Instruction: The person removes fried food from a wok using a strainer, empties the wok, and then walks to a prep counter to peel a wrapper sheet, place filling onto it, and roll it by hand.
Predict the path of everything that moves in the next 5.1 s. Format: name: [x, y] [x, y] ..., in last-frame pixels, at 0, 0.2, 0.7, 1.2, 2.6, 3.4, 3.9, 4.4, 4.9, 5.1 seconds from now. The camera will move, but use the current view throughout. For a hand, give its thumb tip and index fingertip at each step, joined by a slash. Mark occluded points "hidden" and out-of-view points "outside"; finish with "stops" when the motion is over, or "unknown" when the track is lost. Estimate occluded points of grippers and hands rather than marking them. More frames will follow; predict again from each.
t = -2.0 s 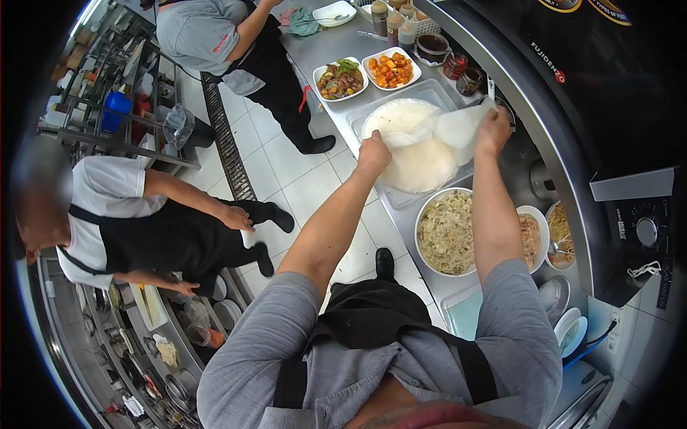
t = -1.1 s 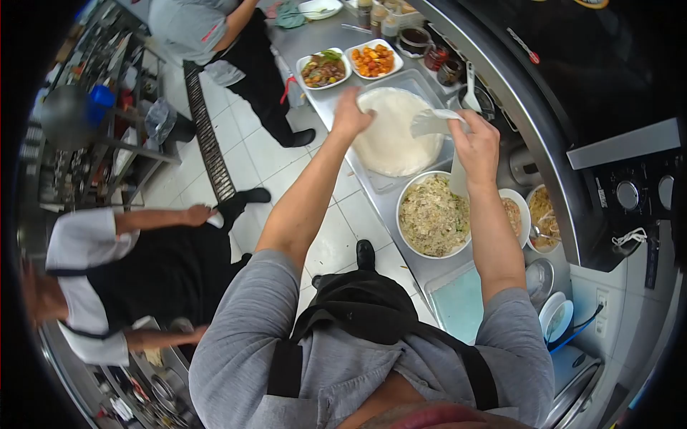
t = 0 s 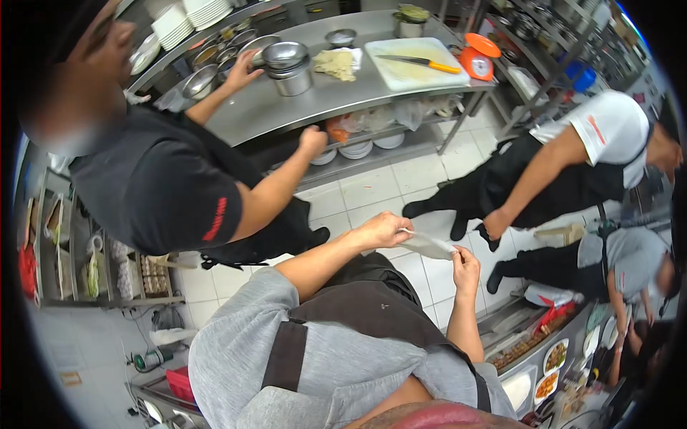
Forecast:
thin round white wrapper sheet: [429, 246] [393, 241] [251, 250] [215, 84] [244, 106] stops
left hand: [407, 237]/[411, 233] [370, 238]/[373, 233] [236, 222]/[235, 222] [201, 77]/[199, 79] [306, 224]/[315, 218] [333, 297]/[343, 294] [314, 309]/[323, 303] [309, 304]/[319, 299] [324, 321]/[334, 315] [326, 321]/[336, 314]
right hand: [455, 252]/[456, 250] [429, 247]/[430, 246] [424, 275]/[424, 276] [341, 245]/[342, 247] [319, 346]/[321, 343] outside outside outside outside outside

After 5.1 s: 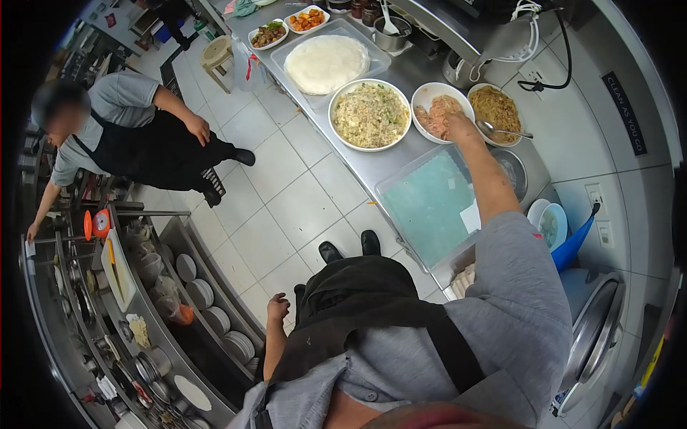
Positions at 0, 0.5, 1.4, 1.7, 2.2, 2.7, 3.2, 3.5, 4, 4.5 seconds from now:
portion of pink minced meat filling: [451, 118] [459, 108] [480, 106] [418, 116] [200, 203] [139, 259] [135, 271] [141, 266] [140, 262] [137, 260]
left hand: [288, 305]/[285, 295] [291, 322]/[288, 311] [291, 333]/[290, 327] [276, 343]/[275, 336] [248, 375]/[245, 370] [220, 369]/[218, 366] [158, 347]/[160, 343] [152, 346]/[155, 342] [154, 343]/[158, 338] [151, 341]/[155, 336]
right hand: [449, 133]/[447, 116] [453, 118]/[459, 106] [462, 102]/[468, 101] [394, 108]/[395, 109] [194, 202]/[194, 198] [139, 263]/[137, 260] [137, 275]/[136, 272] [142, 270]/[142, 267] [141, 267]/[140, 264] [138, 264]/[137, 262]

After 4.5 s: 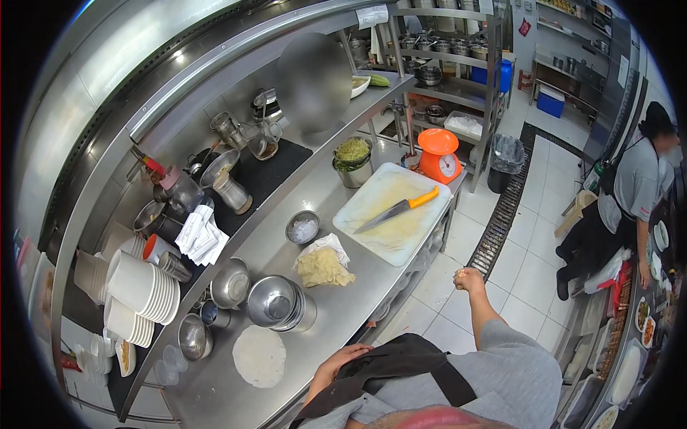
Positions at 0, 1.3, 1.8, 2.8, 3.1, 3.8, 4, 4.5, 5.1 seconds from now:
portion of pink minced meat filling: [459, 278] [465, 278] [347, 328] [243, 364] [246, 363] [243, 364] [247, 364] [247, 356] [254, 353]
left hand: [367, 350]/[373, 350] [369, 350]/[376, 351] [329, 355]/[328, 347] [243, 369]/[238, 362] [246, 368]/[240, 358] [242, 370]/[238, 364] [244, 367]/[242, 361] [246, 367]/[238, 358] [252, 359]/[251, 354]
right hand: [455, 282]/[456, 278] [460, 282]/[460, 279] [346, 336]/[344, 328] [246, 364]/[238, 357] [253, 362]/[246, 358] [245, 360]/[241, 355] [249, 362]/[245, 358] [252, 354]/[247, 350] [259, 351]/[255, 348]

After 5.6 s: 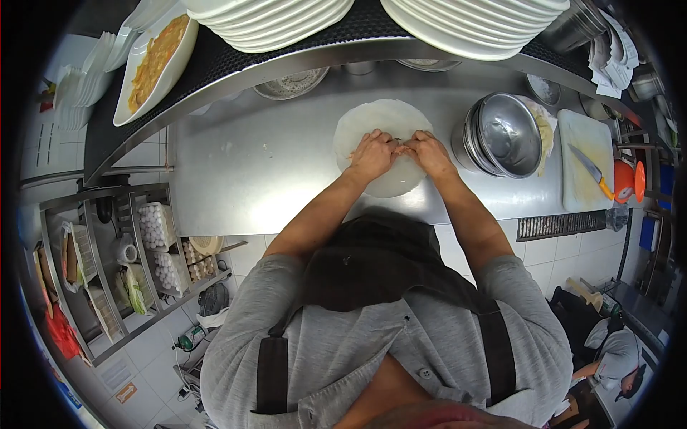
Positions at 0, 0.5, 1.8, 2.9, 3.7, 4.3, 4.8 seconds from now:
portion of pink minced meat filling: [399, 149] [398, 149] [368, 151] [370, 153] [401, 150] [402, 148] [388, 149]
left hand: [394, 155]/[395, 145] [377, 153]/[379, 140] [361, 165]/[365, 151] [358, 159]/[358, 149] [393, 153]/[396, 144] [391, 149]/[394, 145] [373, 150]/[371, 136]
right hand: [409, 153]/[406, 144] [424, 154]/[422, 140] [376, 155]/[372, 145] [384, 154]/[380, 151] [416, 154]/[414, 143] [422, 150]/[419, 141] [408, 147]/[406, 138]

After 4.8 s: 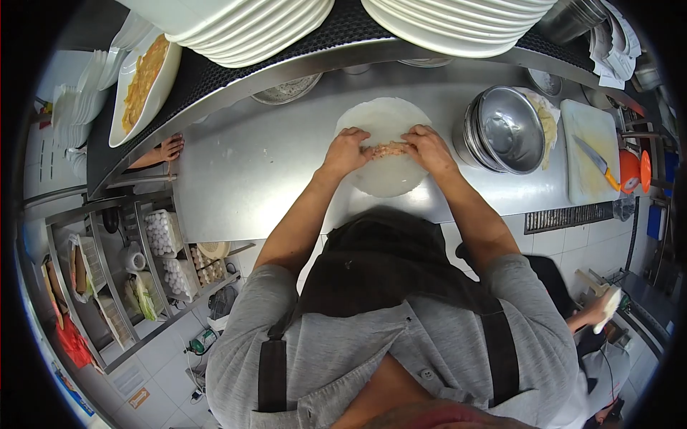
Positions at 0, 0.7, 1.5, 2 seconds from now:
portion of pink minced meat filling: [388, 149] [378, 153] [369, 157] [396, 152]
left hand: [372, 150]/[370, 136] [370, 160]/[370, 145] [349, 164]/[350, 155] [382, 158]/[382, 142]
right hand: [408, 147]/[406, 137] [386, 157]/[387, 150] [390, 154]/[385, 147] [419, 153]/[413, 142]

